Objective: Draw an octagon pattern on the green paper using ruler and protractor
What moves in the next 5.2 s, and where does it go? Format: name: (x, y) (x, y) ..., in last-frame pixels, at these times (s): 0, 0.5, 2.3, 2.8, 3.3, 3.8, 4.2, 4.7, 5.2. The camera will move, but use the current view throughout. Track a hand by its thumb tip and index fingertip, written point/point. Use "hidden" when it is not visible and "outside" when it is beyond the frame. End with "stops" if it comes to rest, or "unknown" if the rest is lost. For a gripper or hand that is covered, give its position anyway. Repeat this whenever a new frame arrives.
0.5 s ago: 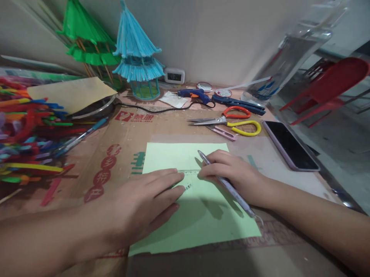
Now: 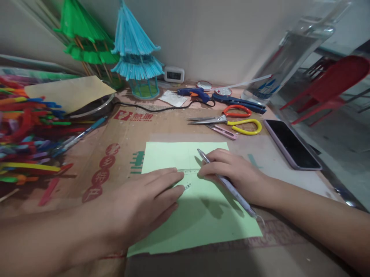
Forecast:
purple mechanical pencil: (227, 184) (227, 182) (219, 142) (208, 130) (229, 186) (231, 189) stops
left hand: (176, 199)/(178, 195) (176, 197)/(181, 192) (156, 208)/(180, 192) (152, 204)/(180, 192) (151, 211)/(178, 193) (151, 218)/(182, 194) (157, 217)/(186, 193) (157, 221)/(184, 192) (158, 222)/(185, 191)
right hand: (204, 175)/(199, 176) (203, 174)/(199, 176) (168, 160)/(182, 159) (170, 133)/(184, 144) (201, 183)/(198, 172) (204, 175)/(200, 176) stops

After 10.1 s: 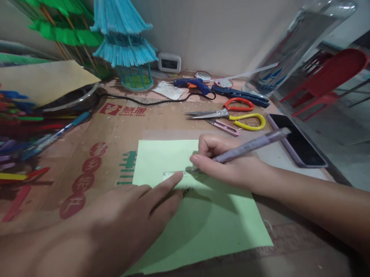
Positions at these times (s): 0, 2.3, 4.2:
purple mechanical pencil: (244, 148) (258, 159) (256, 145)
right hand: (188, 162)/(208, 165) (203, 158)/(221, 165) (212, 156)/(233, 159)

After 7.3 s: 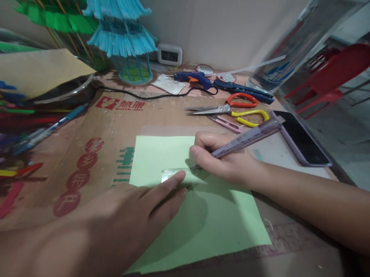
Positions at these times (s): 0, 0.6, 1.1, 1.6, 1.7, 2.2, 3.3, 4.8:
purple mechanical pencil: (240, 142) (246, 158) (220, 149) (206, 147) (205, 144) (204, 141) stops
clear triangle ruler: (187, 180) (187, 180) (186, 182) (178, 187) (176, 187) (170, 189) (178, 187) (178, 187)
left hand: (141, 221)/(182, 193) (145, 216)/(183, 189) (149, 213)/(181, 191) (159, 207)/(181, 190) (157, 205)/(182, 190) (154, 201)/(183, 186) (161, 205)/(182, 193) (159, 206)/(181, 191)
right hand: (188, 151)/(208, 160) (184, 158)/(203, 165) (167, 158)/(190, 163) (154, 157)/(178, 163) (153, 157)/(177, 162) (155, 153)/(175, 162) stops

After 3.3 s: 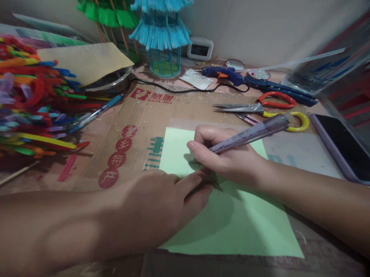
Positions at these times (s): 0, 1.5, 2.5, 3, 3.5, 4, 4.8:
purple mechanical pencil: (242, 138) (242, 137) (243, 137) (242, 137) (241, 136) (245, 115) (321, 162)
clear triangle ruler: (213, 179) (213, 179) (214, 179) (213, 179) (214, 179) (215, 182) (219, 222)
green paper sheet: (224, 192) (224, 192) (224, 192) (224, 192) (224, 192) (224, 192) (224, 200)
left hand: (184, 195)/(203, 188) (182, 196)/(203, 186) (179, 194)/(203, 185) (174, 193)/(204, 186) (176, 194)/(204, 186) (182, 201)/(202, 196) (186, 153)/(187, 133)
right hand: (185, 145)/(206, 156) (185, 145)/(207, 156) (187, 143)/(208, 156) (188, 142)/(207, 156) (185, 144)/(206, 156) (191, 112)/(209, 134) (290, 135)/(246, 141)

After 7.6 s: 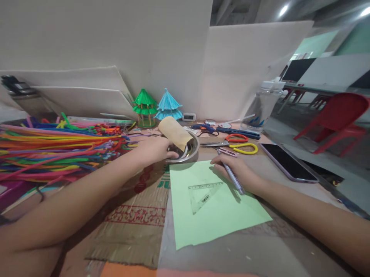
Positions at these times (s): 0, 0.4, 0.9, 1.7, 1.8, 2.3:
purple mechanical pencil: (232, 175) (231, 176) (240, 178) (230, 181) (226, 184) (224, 184)
clear triangle ruler: (201, 194) (201, 194) (201, 194) (192, 196) (191, 195) (190, 190)
steel bowl: (185, 148) (176, 147) stops
clear protractor: hidden (171, 152) (210, 167) (205, 173) (204, 175) (203, 176)
left hand: (172, 155)/(170, 147) (169, 147)/(164, 144) (205, 171)/(210, 172) (197, 187)/(196, 175) (199, 196)/(194, 178) (177, 197)/(184, 187)
right hand: (214, 165)/(211, 167) (213, 167)/(210, 167) (210, 172)/(218, 168) (215, 174)/(217, 171) (213, 177)/(214, 175) (212, 178)/(211, 176)

